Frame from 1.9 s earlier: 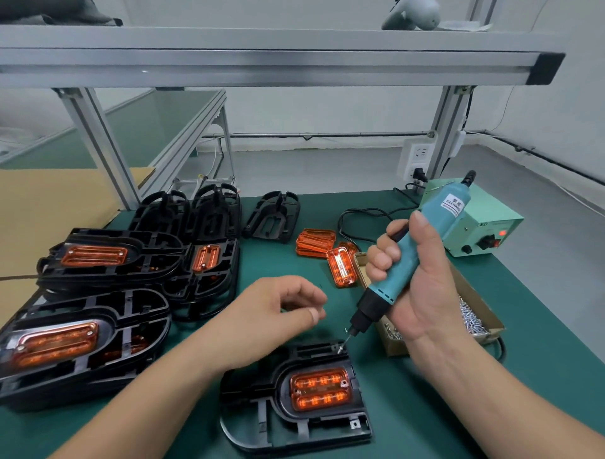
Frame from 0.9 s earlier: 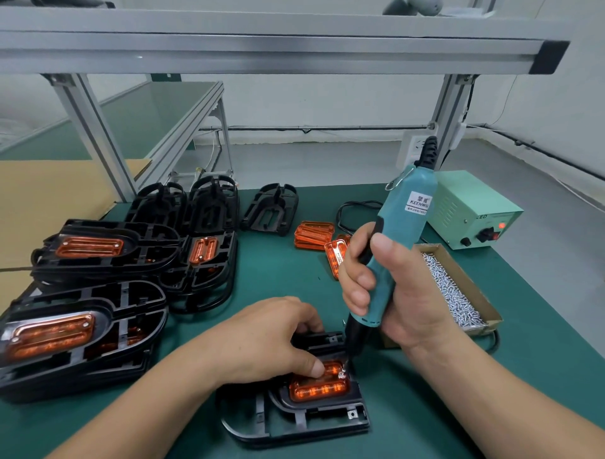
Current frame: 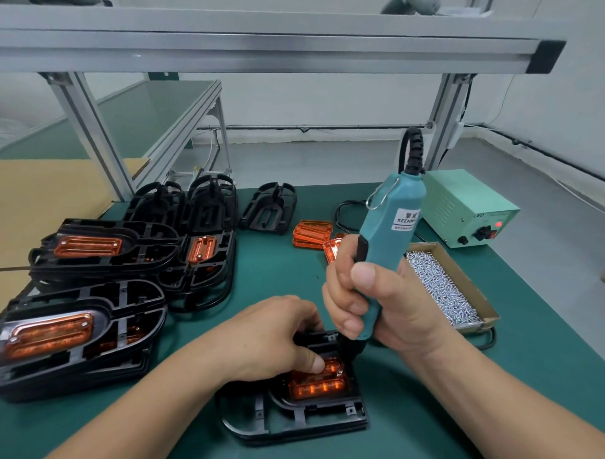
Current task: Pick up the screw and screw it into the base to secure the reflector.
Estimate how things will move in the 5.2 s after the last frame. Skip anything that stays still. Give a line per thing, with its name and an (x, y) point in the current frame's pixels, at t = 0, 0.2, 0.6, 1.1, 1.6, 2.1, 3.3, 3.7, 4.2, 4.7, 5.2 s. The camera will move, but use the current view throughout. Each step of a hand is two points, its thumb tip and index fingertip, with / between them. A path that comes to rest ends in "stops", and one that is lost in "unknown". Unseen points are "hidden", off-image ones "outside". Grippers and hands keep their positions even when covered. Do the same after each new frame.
teal electric screwdriver: (383, 244) (378, 250) (428, 229) (463, 224) (445, 228) (439, 229) (426, 231) (410, 237) (408, 239) (407, 239) (401, 239)
small silver screw: hidden hidden (347, 320) (347, 320) (347, 320) (353, 326) (319, 299) (321, 316) stops
left hand: (324, 363)/(320, 331) (324, 364)/(321, 330) (323, 363)/(321, 331) (336, 308)/(344, 304) (343, 312)/(351, 309) (350, 319)/(356, 318) (317, 299)/(324, 292) (320, 320)/(318, 310) (324, 319)/(319, 310) (324, 320)/(321, 309) (321, 326)/(320, 314)
right hand: (340, 267)/(347, 283) (337, 279)/(326, 287) (422, 198)/(394, 213) (465, 187)/(450, 205) (440, 193)/(428, 208) (435, 194)/(423, 209) (428, 192)/(408, 208) (414, 199)/(390, 215) (411, 201)/(388, 217) (409, 202)/(386, 217) (400, 206)/(377, 220)

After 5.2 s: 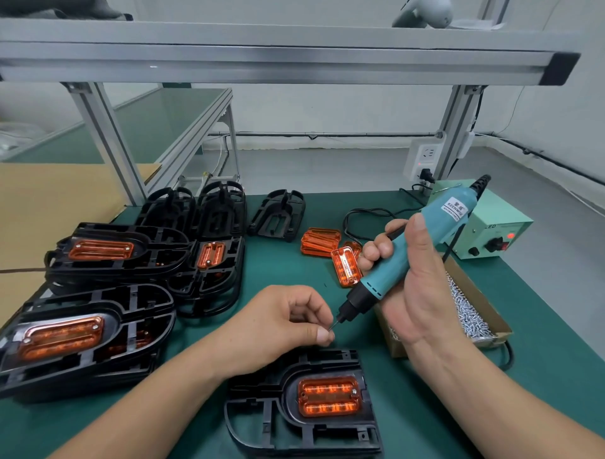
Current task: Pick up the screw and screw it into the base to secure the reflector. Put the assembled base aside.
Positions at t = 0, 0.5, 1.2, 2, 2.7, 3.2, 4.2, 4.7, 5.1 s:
teal electric screwdriver: (412, 250) (395, 264) (371, 279) (357, 271) (345, 272) (337, 266) (429, 242) (440, 244) (436, 244)
black base with orange reflector: (303, 402) (303, 402) (304, 409) (303, 410) (303, 411) (304, 410) (301, 408) (269, 323) (200, 258)
small silver screw: (354, 393) (354, 393) (354, 393) hidden hidden hidden (351, 398) (299, 288) hidden
small silver screw: (331, 329) (316, 359) (302, 396) hidden hidden hidden hidden hidden hidden
left hand: (329, 336)/(328, 323) (308, 338)/(320, 328) (298, 369)/(318, 351) (301, 368)/(305, 364) (297, 368)/(303, 367) (298, 371)/(292, 361) (308, 368)/(322, 355) (268, 290)/(284, 277) (185, 232)/(199, 194)
right hand: (412, 216)/(388, 230) (397, 227)/(372, 242) (358, 254)/(340, 267) (333, 286)/(301, 284) (317, 290)/(290, 288) (293, 282)/(300, 302) (433, 205)/(408, 220) (446, 206)/(424, 222) (441, 206)/(419, 222)

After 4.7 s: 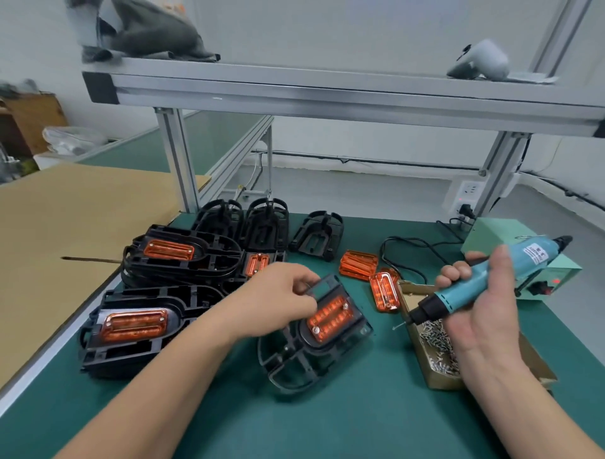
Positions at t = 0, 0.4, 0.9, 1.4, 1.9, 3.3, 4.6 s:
teal electric screwdriver: (485, 281) (481, 281) (479, 281) (477, 280) (475, 281) (473, 281) (471, 283)
black base with orange reflector: (312, 336) (260, 267) (215, 230) (171, 234) (187, 242) (193, 241) (189, 243)
left hand: (314, 304)/(330, 294) (251, 243)/(265, 211) (183, 215)/(172, 192) (109, 234)/(92, 242) (131, 239)/(124, 235) (146, 236)/(149, 236) (287, 229)/(288, 225)
right hand: (494, 245)/(470, 257) (489, 244)/(465, 257) (483, 245)/(461, 258) (481, 245)/(460, 258) (479, 247)/(460, 260) (474, 247)/(454, 259) (472, 246)/(453, 260)

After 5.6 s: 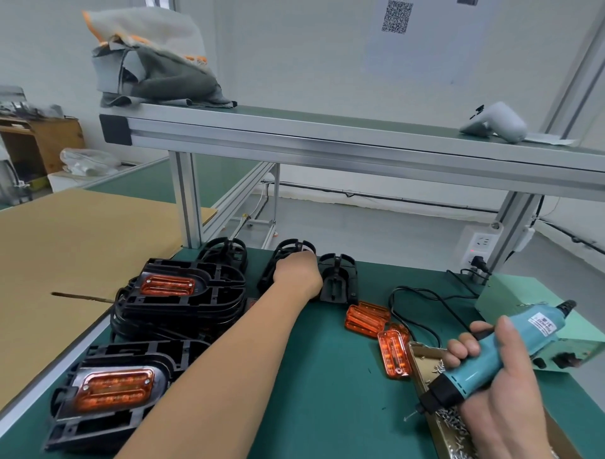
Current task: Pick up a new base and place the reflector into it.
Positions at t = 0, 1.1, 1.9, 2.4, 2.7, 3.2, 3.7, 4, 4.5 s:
black plastic base: (223, 253) (223, 253) (233, 280) (267, 278) (278, 276) (287, 275) (295, 256) (330, 289) (349, 317)
stack of black plastic bases: (284, 268) (328, 276) stops
black plastic base: (337, 278) (377, 282) stops
left hand: (300, 279)/(305, 275) (283, 254)/(287, 255) (244, 273)/(241, 259) (277, 274)/(273, 260) (288, 271)/(282, 266) (302, 282)/(295, 275) (309, 256)/(297, 257) (346, 300)/(321, 297) (364, 331)/(344, 334)

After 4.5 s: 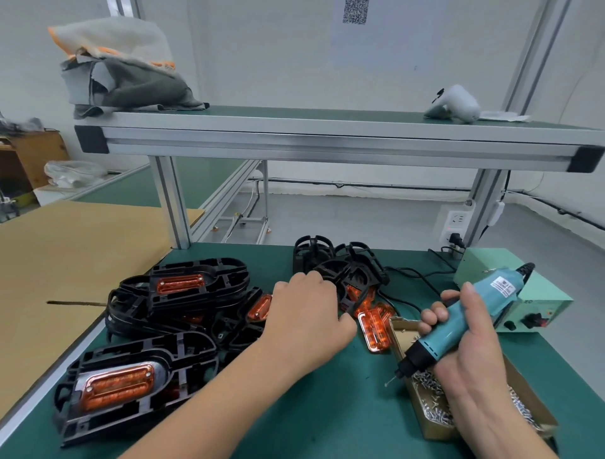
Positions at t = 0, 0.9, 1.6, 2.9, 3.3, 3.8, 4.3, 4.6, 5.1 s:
black plastic base: (329, 298) (344, 427) (342, 446) outside outside outside stops
black plastic base: hidden (313, 331) (324, 321) (353, 351) stops
orange reflector: (373, 330) (373, 330) (373, 330) (373, 330) (373, 330) (383, 327) (376, 358) (370, 405) (368, 455)
left hand: (343, 309)/(324, 314) outside (286, 364)/(307, 360) outside (384, 446)/(361, 420) (392, 345)/(376, 309) (364, 359)/(375, 331) (346, 425)/(362, 376) outside/(363, 438)

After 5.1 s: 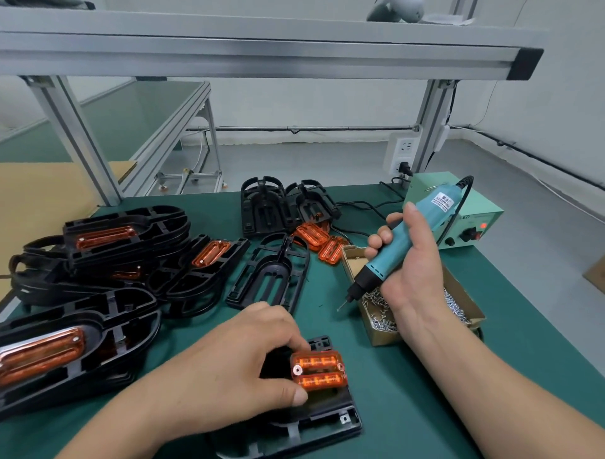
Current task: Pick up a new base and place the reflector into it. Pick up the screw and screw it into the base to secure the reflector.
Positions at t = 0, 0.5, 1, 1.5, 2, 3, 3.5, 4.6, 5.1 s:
teal electric screwdriver: (406, 242) (407, 241) (424, 234) (458, 226) (482, 229) (467, 228) (428, 236) (423, 241) (420, 240)
orange reflector: (318, 370) (307, 386) (311, 396) (319, 392) stops
small silver screw: hidden hidden hidden hidden hidden (362, 252) (313, 294) (328, 313) (329, 315)
left hand: (309, 398)/(314, 356) (301, 409)/(314, 356) (310, 398)/(325, 381) (329, 367)/(340, 355) (416, 313)/(426, 301) (361, 259)/(368, 263) (314, 307)/(318, 304) (324, 325)/(330, 332) (324, 326)/(330, 334)
right hand: (400, 206)/(389, 222) (402, 206)/(390, 222) (424, 198)/(410, 215) (463, 192)/(449, 206) (490, 197)/(476, 212) (471, 196)/(457, 209) (426, 198)/(410, 212) (429, 201)/(406, 214) (422, 200)/(402, 215)

